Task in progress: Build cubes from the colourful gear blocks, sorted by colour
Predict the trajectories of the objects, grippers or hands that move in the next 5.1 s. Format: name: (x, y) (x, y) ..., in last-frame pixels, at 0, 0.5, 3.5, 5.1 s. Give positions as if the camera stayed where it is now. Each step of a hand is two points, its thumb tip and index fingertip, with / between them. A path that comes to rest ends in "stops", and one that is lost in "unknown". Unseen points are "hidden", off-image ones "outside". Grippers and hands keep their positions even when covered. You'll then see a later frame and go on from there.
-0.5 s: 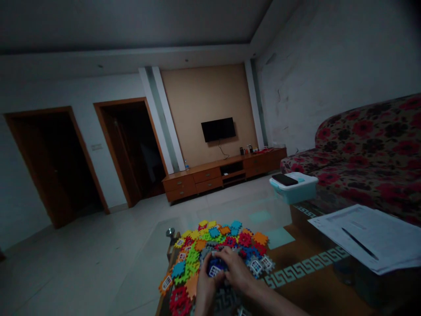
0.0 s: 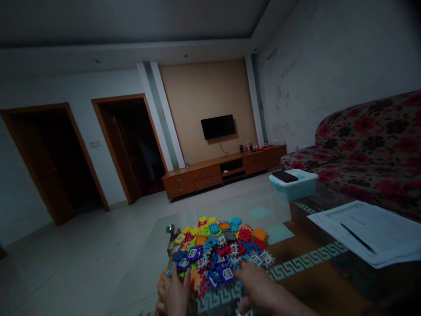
pile of colourful gear blocks: (216, 255) (215, 251) (212, 238) (214, 257)
left hand: (183, 270)/(176, 265) outside/(209, 275) unknown

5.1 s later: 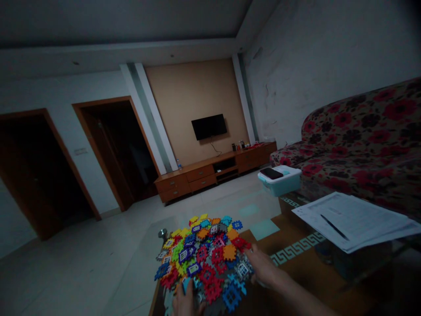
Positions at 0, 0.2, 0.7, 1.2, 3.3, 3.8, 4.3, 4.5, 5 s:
right hand: (257, 284)/(243, 251) (241, 268)/(229, 247) (237, 274)/(230, 265) (234, 271)/(232, 273) outside outside (242, 302)/(225, 271) (250, 277)/(234, 264) (238, 232)/(238, 227)

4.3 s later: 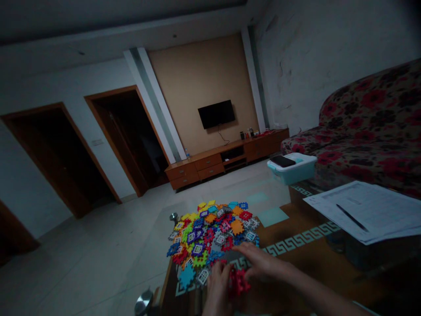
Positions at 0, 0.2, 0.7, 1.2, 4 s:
left hand: (233, 301)/(234, 266) (240, 295)/(243, 265) (235, 280)/(240, 266) (221, 268)/(222, 251) (178, 271)/(180, 266)
right hand: (247, 281)/(231, 254) (255, 260)/(240, 247) (245, 218)/(244, 213) (248, 225)/(243, 216) (228, 221)/(223, 218)

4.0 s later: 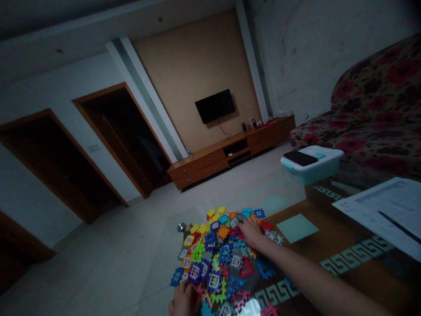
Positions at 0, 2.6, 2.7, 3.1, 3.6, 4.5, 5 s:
stack of red and pink gear blocks: (269, 312) outside outside stops
red window gear block: hidden (226, 315) (238, 313) hidden hidden hidden hidden
left hand: (194, 302)/(196, 292) outside/(221, 292) outside/(233, 290) outside/(248, 286) (191, 292)/(193, 263) unknown
right hand: (246, 236)/(239, 233) (274, 303)/(265, 298) (275, 297)/(266, 293) (261, 250)/(254, 248) (239, 234)/(234, 235) (248, 259)/(236, 240) outside/(262, 311)

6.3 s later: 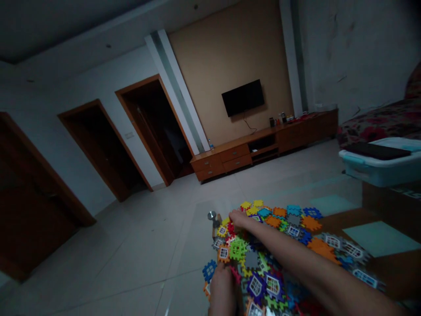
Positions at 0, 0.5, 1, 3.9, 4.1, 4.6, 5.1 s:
red gear block: hidden hidden hidden (303, 224) (368, 292) (385, 315) (400, 309)
red gear block: hidden hidden hidden (318, 307) (318, 307) (318, 307) (313, 298)
left hand: (234, 282)/(236, 277) (238, 282)/(238, 277) (290, 311)/(278, 268) unknown
right hand: (235, 233)/(231, 222) (319, 295)/(290, 268) outside (294, 221)/(293, 223) (344, 273)/(340, 276) (370, 301)/(361, 300) (390, 289)/(384, 293)

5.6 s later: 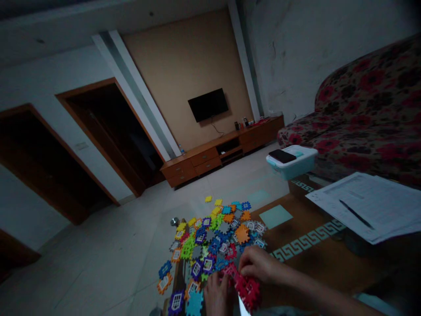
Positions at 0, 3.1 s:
right hand: (246, 276)/(239, 279) (254, 281)/(257, 284)

